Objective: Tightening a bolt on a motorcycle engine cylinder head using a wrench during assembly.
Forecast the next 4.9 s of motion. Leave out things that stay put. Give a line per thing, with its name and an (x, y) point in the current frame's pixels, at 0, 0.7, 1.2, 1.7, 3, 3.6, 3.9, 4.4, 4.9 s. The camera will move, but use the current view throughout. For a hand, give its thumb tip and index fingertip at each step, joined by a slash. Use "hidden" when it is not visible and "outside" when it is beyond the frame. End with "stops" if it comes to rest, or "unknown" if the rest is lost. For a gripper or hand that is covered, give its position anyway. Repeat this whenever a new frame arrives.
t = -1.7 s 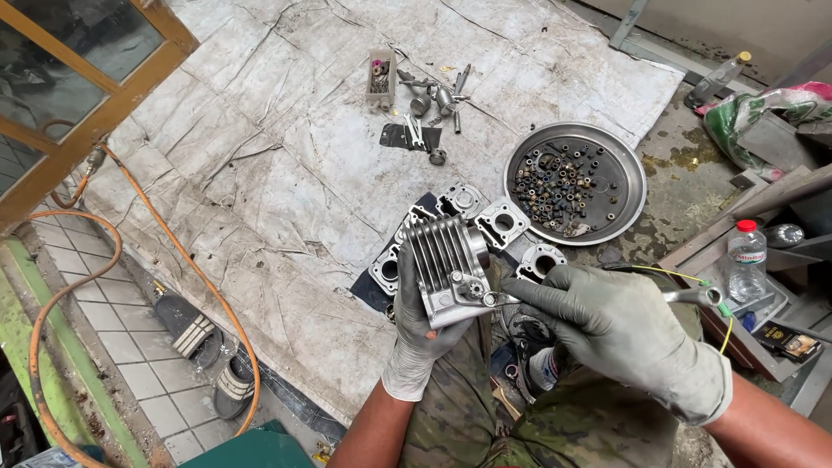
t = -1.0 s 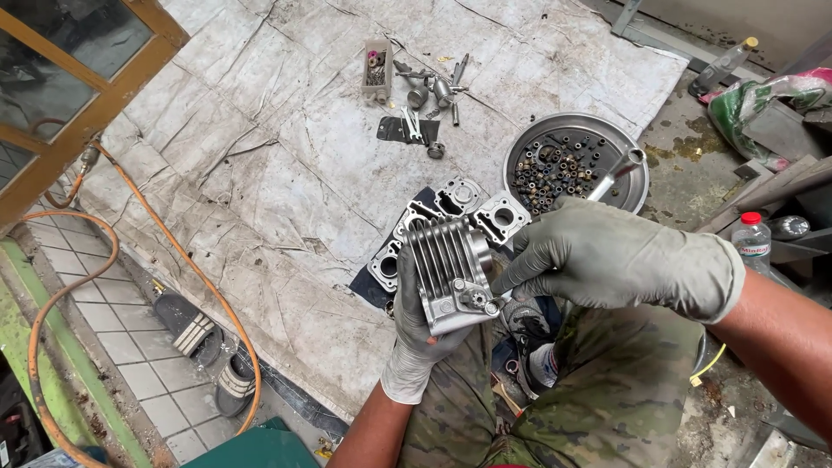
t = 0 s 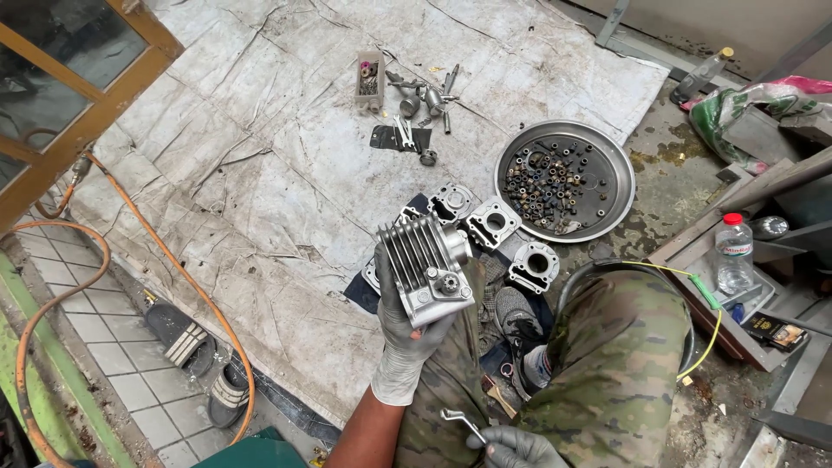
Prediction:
silver offset ring wrench: (473, 429) (581, 289) (575, 255) (571, 262) (591, 274) (584, 279) (574, 254) (569, 243) (556, 225)
left hand: (464, 299)/(384, 252) (475, 305)/(393, 250) (475, 303)/(392, 257) (472, 306)/(391, 254) (480, 300)/(401, 259) (471, 298)/(387, 251) (472, 306)/(398, 249) (471, 304)/(395, 250) (477, 313)/(397, 248)
right hand: (492, 452)/(475, 444) (536, 297)/(528, 294) (532, 287)/(526, 274) (520, 289)/(522, 287) (536, 299)/(527, 285) (525, 299)/(512, 280) (528, 286)/(505, 279) (504, 288)/(499, 273) (492, 256)/(534, 263)

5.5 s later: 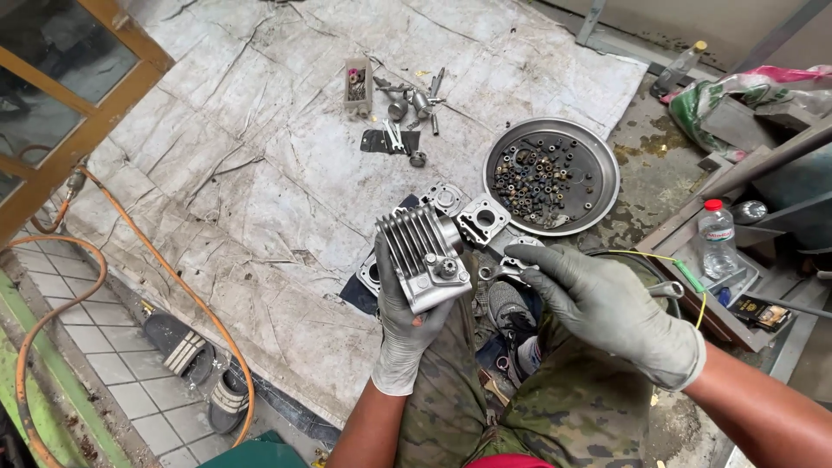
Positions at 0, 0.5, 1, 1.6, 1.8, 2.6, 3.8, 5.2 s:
finned silver engine cylinder: (424, 256) (435, 256) (440, 265) (427, 257) (428, 257) (432, 264) (425, 257) (414, 257)
silver offset ring wrench: (581, 279) (584, 287) (547, 225) (576, 274) (572, 271) (544, 221) (566, 277) (555, 278)
left hand: (463, 288)/(384, 241) (470, 289)/(397, 240) (476, 307)/(404, 244) (460, 292)/(386, 240) (467, 290)/(388, 236) (471, 299)/(391, 245) (462, 297)/(385, 242) (452, 284)/(371, 242)
right hand: (531, 278)/(515, 251) (526, 283)/(509, 273) (512, 271)/(489, 266) (536, 290)/(513, 271) (531, 291)/(502, 264) (495, 268)/(503, 267) (514, 280)/(496, 270) (509, 296)/(462, 255)

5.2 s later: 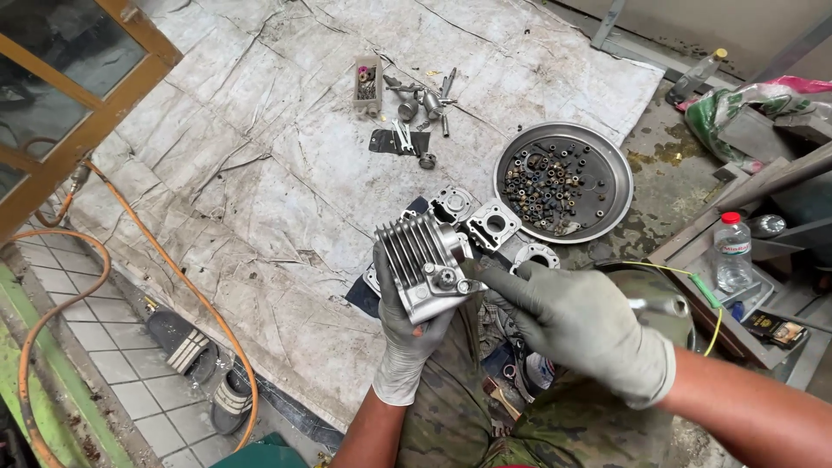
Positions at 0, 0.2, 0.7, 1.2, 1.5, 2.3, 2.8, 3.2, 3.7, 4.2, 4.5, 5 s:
silver offset ring wrench: (573, 295) (569, 252) (561, 245) (525, 219) (564, 271) (546, 229) (568, 268) (566, 281) (568, 259) (530, 220) (549, 235) (568, 258)
left hand: (462, 294)/(380, 250) (476, 304)/(389, 246) (473, 307)/(388, 245) (466, 313)/(396, 252) (465, 295)/(377, 244) (465, 301)/(385, 247) (464, 301)/(381, 246) (467, 301)/(384, 241) (468, 305)/(385, 242) (469, 309)/(394, 253) (463, 305)/(385, 247) (463, 302)/(386, 244)
right hand: (523, 311)/(476, 267) (508, 288)/(490, 278) (509, 288)/(470, 275) (507, 280)/(466, 278) (502, 295)/(480, 268) (504, 279)/(471, 270) (508, 293)/(478, 266) (508, 295)/(486, 279) (523, 287)/(493, 273) (531, 277)/(478, 263) (532, 270)/(469, 261) (532, 279)/(473, 260)

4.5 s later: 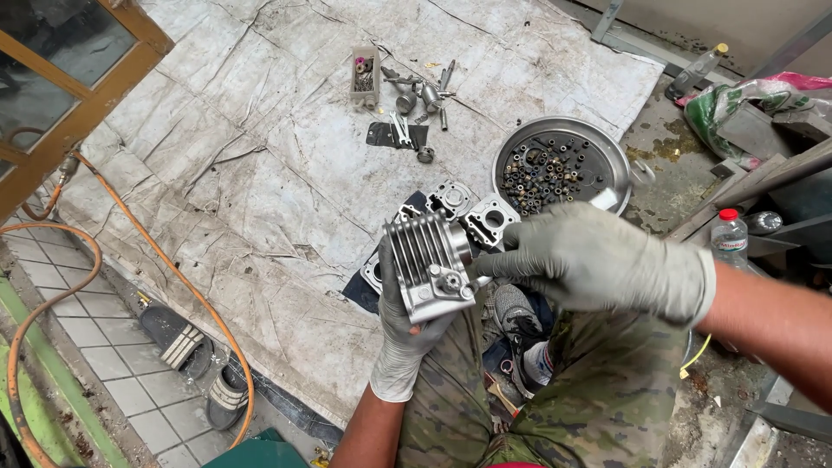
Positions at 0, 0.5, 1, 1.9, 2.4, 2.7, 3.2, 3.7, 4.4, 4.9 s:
finned silver engine cylinder: (430, 266) (430, 262) (430, 267) (433, 264) (426, 263) (443, 271) (449, 271) (438, 267) stops
silver offset ring wrench: (558, 233) (577, 256) (541, 233) (580, 270) (605, 288) (574, 248) (553, 225) (554, 247) (523, 297) (574, 297)
left hand: (467, 303)/(389, 244) (468, 300)/(390, 241) (466, 303)/(388, 243) (470, 300)/(394, 246) (464, 300)/(383, 239) (472, 310)/(402, 246) (476, 316)/(414, 247) (468, 304)/(398, 248) (461, 298)/(402, 252) (476, 296)/(390, 236)
right hand: (538, 268)/(475, 259) (540, 277)/(480, 258) (534, 275)/(473, 267) (517, 291)/(481, 268) (549, 285)/(530, 259) (543, 270)/(489, 258) (503, 266)/(476, 258) (483, 265)/(460, 252) (473, 295)/(474, 285) (529, 289)/(506, 271)

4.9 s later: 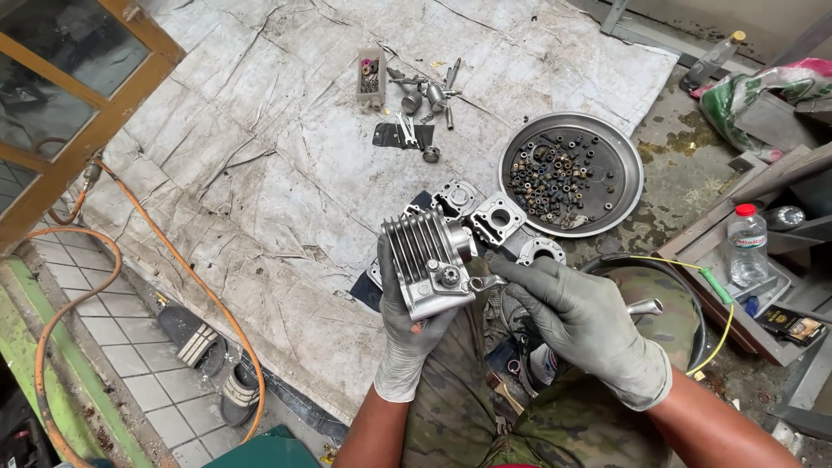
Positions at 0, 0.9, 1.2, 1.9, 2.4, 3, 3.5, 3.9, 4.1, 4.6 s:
silver offset ring wrench: (566, 294) (589, 306) (567, 268) (564, 264) (528, 286) (519, 294) (515, 287) (517, 290) (523, 285) (571, 268)
left hand: (471, 295)/(384, 236) (467, 292)/(391, 243) (465, 307)/(388, 236) (460, 304)/(386, 236) (467, 294)/(386, 237) (460, 296)/(401, 249) (462, 294)/(383, 236) (459, 290)/(378, 236) (465, 293)/(384, 237) (470, 299)/(387, 239)
right hand: (520, 287)/(497, 269) (528, 309)/(492, 254) (514, 299)/(477, 264) (524, 276)/(472, 256) (472, 299)/(475, 280) (473, 291)/(468, 281) (462, 296)/(466, 281) (470, 288)/(464, 280) (475, 301)/(479, 277) (508, 279)/(490, 265)

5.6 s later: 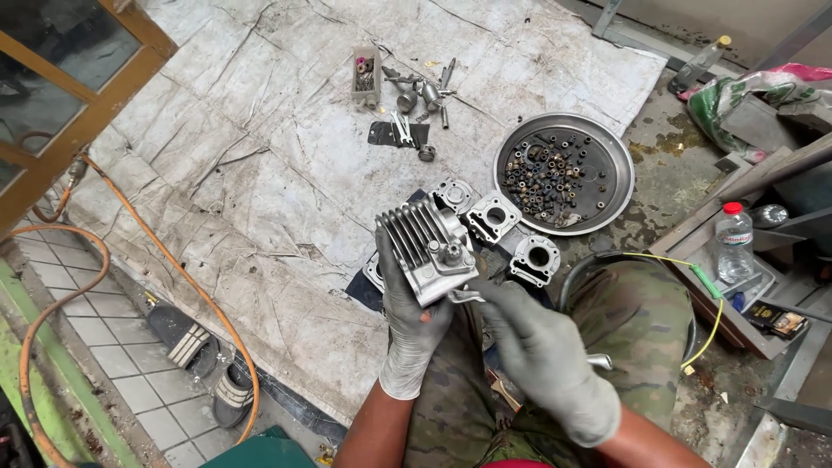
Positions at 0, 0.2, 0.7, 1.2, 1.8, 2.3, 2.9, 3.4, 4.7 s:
silver offset ring wrench: (533, 328) (575, 301) (576, 288) (578, 273) (555, 321) (586, 280) (587, 282) (583, 284) (574, 291)
left hand: (458, 279)/(387, 240) (467, 283)/(383, 239) (472, 290)/(385, 239) (475, 294)/(388, 237) (469, 281)/(386, 242) stops
right hand: (490, 315)/(475, 286) (541, 293)/(527, 264) (537, 289)/(516, 261) (534, 280)/(495, 258) (521, 314)/(498, 273) (537, 288)/(513, 266) (530, 287)/(492, 255) (536, 293)/(518, 285) (538, 293)/(521, 277)

